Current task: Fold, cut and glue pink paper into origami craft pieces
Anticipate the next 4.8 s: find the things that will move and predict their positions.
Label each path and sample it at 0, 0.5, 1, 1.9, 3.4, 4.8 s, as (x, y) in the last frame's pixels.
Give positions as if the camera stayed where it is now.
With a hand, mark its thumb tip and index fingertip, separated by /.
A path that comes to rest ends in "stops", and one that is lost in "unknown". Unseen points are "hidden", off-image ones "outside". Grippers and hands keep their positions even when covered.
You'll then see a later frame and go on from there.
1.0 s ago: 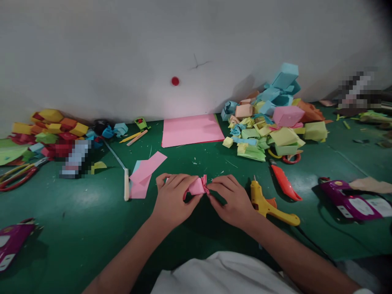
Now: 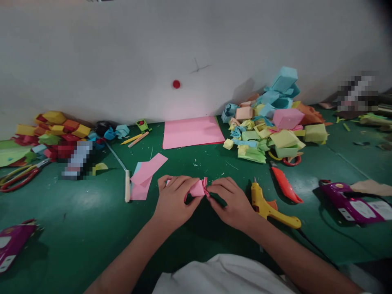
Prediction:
left hand: (199, 192)/(200, 182) (198, 192)/(200, 183) (195, 194)/(201, 185) (196, 194)/(200, 185) (193, 189)/(191, 175) (191, 193)/(191, 178)
right hand: (211, 196)/(206, 193) (211, 196)/(205, 194) (210, 196)/(204, 195) (210, 197)/(204, 196) (203, 210)/(202, 179) (211, 194)/(202, 192)

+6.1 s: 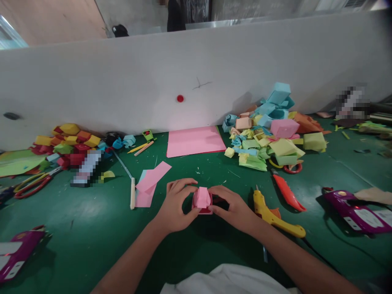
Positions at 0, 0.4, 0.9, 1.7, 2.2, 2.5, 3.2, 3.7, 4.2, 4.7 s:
left hand: (196, 207)/(199, 193) (194, 208)/(198, 195) (199, 208)/(202, 197) (198, 217)/(201, 190) (206, 210)/(199, 182) (211, 208)/(196, 179) (203, 204)/(199, 180) (200, 197)/(201, 184) (208, 210)/(209, 191) (206, 214)/(208, 187)
right hand: (210, 207)/(206, 194) (211, 209)/(206, 195) (211, 211)/(207, 194) (214, 208)/(209, 193) (216, 205)/(217, 185) (212, 208)/(212, 190) (217, 209)/(212, 195) (218, 204)/(220, 206) (213, 207)/(211, 202) (212, 205)/(212, 202)

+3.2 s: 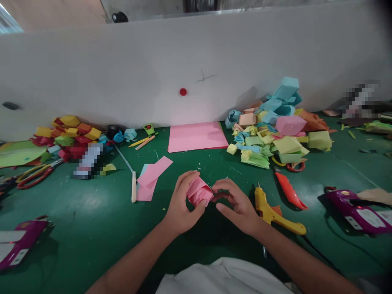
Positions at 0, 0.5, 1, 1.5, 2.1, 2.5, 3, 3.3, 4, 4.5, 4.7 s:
left hand: (204, 199)/(201, 175) (201, 192)/(202, 179) (209, 205)/(211, 186) (207, 208)/(210, 183) (204, 204)/(208, 184) (205, 204)/(208, 183) (206, 205)/(209, 183) (205, 206)/(209, 184) (205, 201)/(206, 181) (200, 193)/(198, 177) (204, 196)/(201, 178)
right hand: (218, 204)/(214, 190) (219, 199)/(222, 202) (214, 202)/(212, 197) (213, 200)/(213, 198) (215, 204)/(203, 203) (214, 203)/(209, 203) (217, 206)/(208, 205) (216, 207)/(207, 204) (216, 199)/(217, 200) (224, 190)/(223, 192) (227, 189)/(226, 191)

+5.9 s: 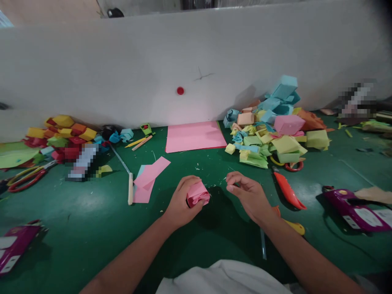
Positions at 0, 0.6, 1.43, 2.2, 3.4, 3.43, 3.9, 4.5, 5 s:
yellow hot glue gun: (287, 224) (287, 224) (287, 224) (287, 224) (244, 189) (243, 190) (241, 194) (236, 201) (233, 201)
left hand: (201, 199)/(202, 181) (202, 199)/(202, 181) (202, 199)/(198, 177) (203, 203)/(197, 183) (203, 208)/(202, 183) stops
right hand: (226, 187)/(229, 187) (227, 188)/(236, 191) (244, 185)/(244, 190) (304, 234)/(297, 215) (241, 191)/(235, 196) (241, 191)/(235, 197) (234, 200)/(230, 202) (229, 208)/(226, 210) (225, 209)/(227, 216)

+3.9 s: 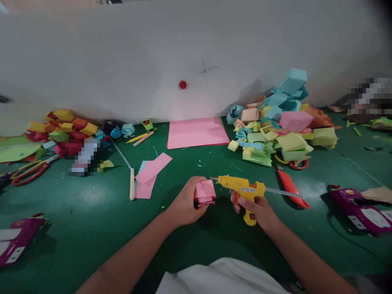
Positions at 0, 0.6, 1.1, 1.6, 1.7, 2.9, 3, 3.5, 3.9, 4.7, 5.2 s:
yellow hot glue gun: (245, 192) (239, 198) (236, 199) (236, 198) (236, 198) (243, 197) (242, 197) (242, 198) (242, 198) (243, 198) (241, 203)
right hand: (237, 197)/(232, 199) (231, 206)/(228, 207) (228, 207)/(229, 213) (228, 206)/(226, 210) (228, 206)/(225, 210) (235, 205)/(233, 210) (234, 205)/(233, 211) (234, 205)/(233, 211) (235, 206)/(233, 212) (234, 206)/(235, 214) (235, 212)/(228, 210)

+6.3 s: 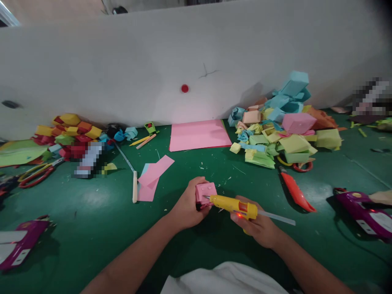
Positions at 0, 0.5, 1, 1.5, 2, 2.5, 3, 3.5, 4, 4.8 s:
pink folded paper box: (206, 194) (205, 194) (206, 194) (204, 195) (206, 192) (206, 191) (212, 196) (226, 196) (274, 163) (300, 97)
yellow hot glue gun: (238, 207) (243, 206) (248, 204) (254, 202) (264, 189) (253, 199) stops
left hand: (208, 208)/(205, 180) (208, 207)/(205, 179) (208, 206)/(205, 179) (207, 205)/(204, 181) (210, 203)/(206, 179) (209, 205)/(204, 178) (214, 210)/(209, 180) (226, 211)/(221, 180) (215, 210)/(218, 185) (212, 204)/(220, 190)

